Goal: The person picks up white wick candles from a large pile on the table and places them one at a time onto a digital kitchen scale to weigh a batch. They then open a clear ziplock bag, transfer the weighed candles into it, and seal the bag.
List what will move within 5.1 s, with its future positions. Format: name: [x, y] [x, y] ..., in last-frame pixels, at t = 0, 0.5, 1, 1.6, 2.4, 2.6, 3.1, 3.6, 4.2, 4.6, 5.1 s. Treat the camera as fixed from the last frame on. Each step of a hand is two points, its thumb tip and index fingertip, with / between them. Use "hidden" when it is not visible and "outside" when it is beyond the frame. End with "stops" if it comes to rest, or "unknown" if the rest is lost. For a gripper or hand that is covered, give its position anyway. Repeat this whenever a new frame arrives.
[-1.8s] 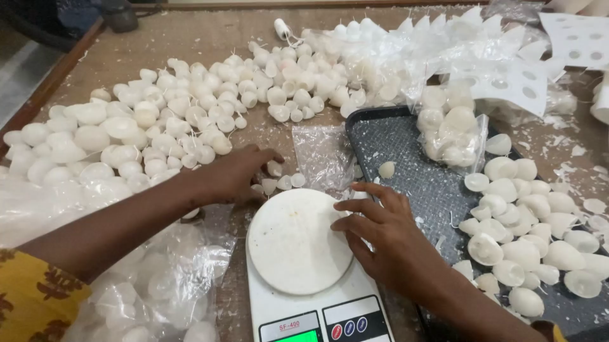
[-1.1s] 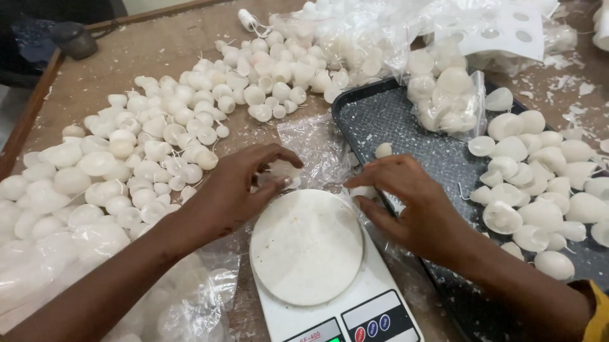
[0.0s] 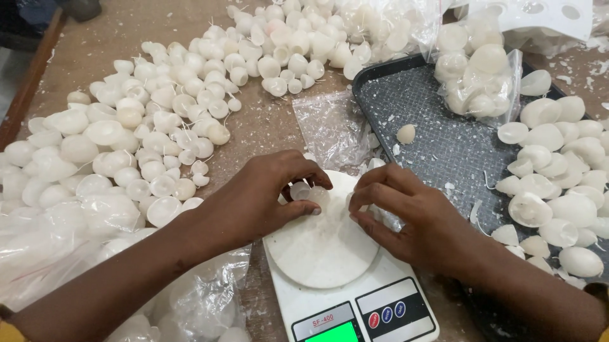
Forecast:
small white wick candle: [301, 192] hidden hidden [320, 243] [306, 244] stops
small beige wick candle: [356, 201] [358, 214] [353, 214] stops
round white wick candle: hidden hidden [376, 169] [376, 169] [338, 196] [336, 196] stops
large ivory egg-shaped candle: hidden hidden hidden hidden hidden hidden hidden [274, 108] [341, 182] [339, 199] [318, 221]
medium white wick candle: hidden hidden hidden hidden hidden hidden hidden hidden [324, 212] [259, 196] [265, 219]
left hand: [319, 214]/[325, 187] [315, 208]/[319, 192] [329, 245]/[339, 227] [322, 265]/[333, 243] [297, 172]/[299, 162] [277, 154]/[282, 145] [285, 97]/[276, 63] [286, 124]/[285, 97] [338, 190]/[347, 148] [303, 213]/[274, 180] [280, 241]/[274, 201]
right hand: [359, 223]/[358, 210] [363, 220]/[370, 201] [401, 164]/[406, 155] [374, 188]/[372, 160] [356, 202]/[348, 187] [352, 209]/[334, 191] [351, 222]/[333, 204] [366, 191]/[362, 176] [358, 202]/[358, 154] [354, 218]/[358, 173] [346, 237]/[324, 214]

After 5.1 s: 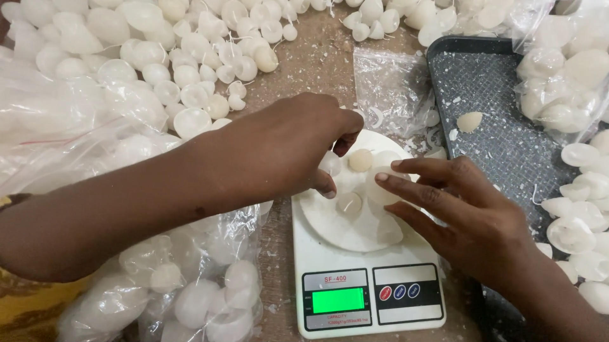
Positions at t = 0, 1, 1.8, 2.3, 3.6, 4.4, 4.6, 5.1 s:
large ivory egg-shaped candle: [383, 186] [368, 199] stops
medium white wick candle: [329, 165] [335, 168] [340, 177] [325, 185] stops
tan egg-shaped candle: [265, 59] [265, 59] [265, 59] hidden [283, 58] [421, 175] [437, 173] [435, 194]
white dome wick candle: hidden hidden hidden hidden hidden [422, 154] [361, 145] [280, 153]
left hand: [329, 194]/[336, 148] [328, 179]/[351, 149] [339, 190]/[348, 160] [280, 73]/[295, 67] [285, 83]/[289, 46] [390, 217]/[379, 160] [365, 207]/[357, 151] [295, 163]/[305, 134]
right hand: [395, 211]/[386, 180] [397, 211]/[392, 183] [437, 180]/[434, 167] [424, 186]/[416, 169] [441, 181]/[440, 174] [413, 198]/[413, 171] [442, 190]/[443, 162] [446, 205]/[445, 177]

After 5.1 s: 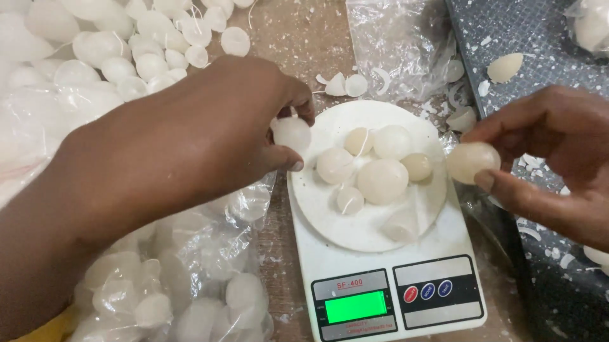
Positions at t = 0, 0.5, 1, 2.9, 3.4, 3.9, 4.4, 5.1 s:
small white cone candle: [401, 226] [401, 226] [401, 226] [401, 226] [401, 226] [414, 214] [399, 241] [367, 236]
tan egg-shaped candle: [472, 162] [442, 191] [433, 191] hidden [456, 211] [450, 213] [437, 197] [427, 204]
white dome wick candle: [292, 135] [327, 199] [327, 199] [318, 188] stops
left hand: [293, 159]/[301, 120] [314, 226]/[320, 167] [304, 195]/[313, 173] unknown
right hand: [487, 175]/[483, 142] [463, 212]/[470, 172] [459, 214]/[465, 175] unknown

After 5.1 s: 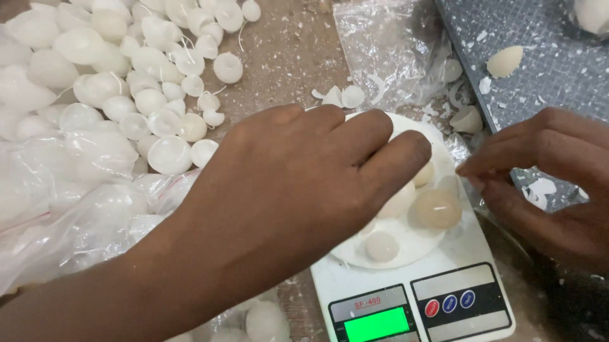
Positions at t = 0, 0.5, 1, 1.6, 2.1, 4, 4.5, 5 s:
pinkish wick candle: hidden hidden hidden hidden [304, 75] [336, 118] stops
left hand: [374, 177]/[396, 151] [387, 220]/[407, 144] [320, 122]/[361, 87] [221, 39]/[235, 25] [302, 97]/[290, 59] unknown
right hand: [479, 188]/[472, 166] [485, 161]/[469, 150] [490, 178]/[469, 161] [452, 166]/[452, 151] [465, 167]/[463, 146] unknown

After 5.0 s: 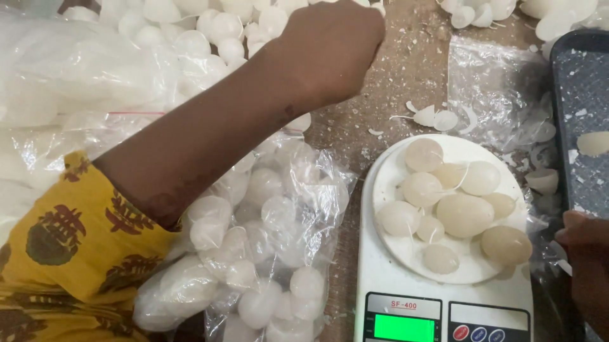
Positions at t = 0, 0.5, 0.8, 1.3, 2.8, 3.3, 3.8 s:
small off-white wick candle: hidden hidden [434, 39] [496, 116] [461, 122] stops
left hand: [350, 62]/[353, 54] [345, 59]/[347, 56] [426, 64]/[431, 45] [494, 122]/[501, 112] [480, 122]/[484, 109] [481, 122]/[482, 111] [493, 99]/[494, 86]
right hand: [583, 220]/[564, 235] [560, 214]/[563, 202] [526, 215]/[526, 204] [535, 218]/[537, 204] [528, 215]/[519, 221] [540, 193]/[547, 177] [574, 186]/[584, 180]

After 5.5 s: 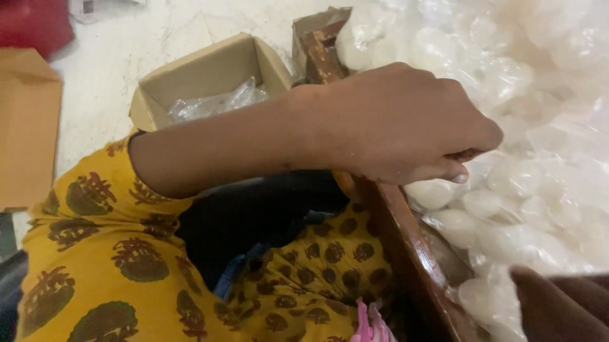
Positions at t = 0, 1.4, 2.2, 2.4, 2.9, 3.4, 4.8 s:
clear ziplock bag: hidden [598, 90] outside outside outside outside outside
left hand: [464, 174]/[442, 150] outside outside outside outside unknown
right hand: [523, 303]/[521, 270] outside outside outside outside outside outside

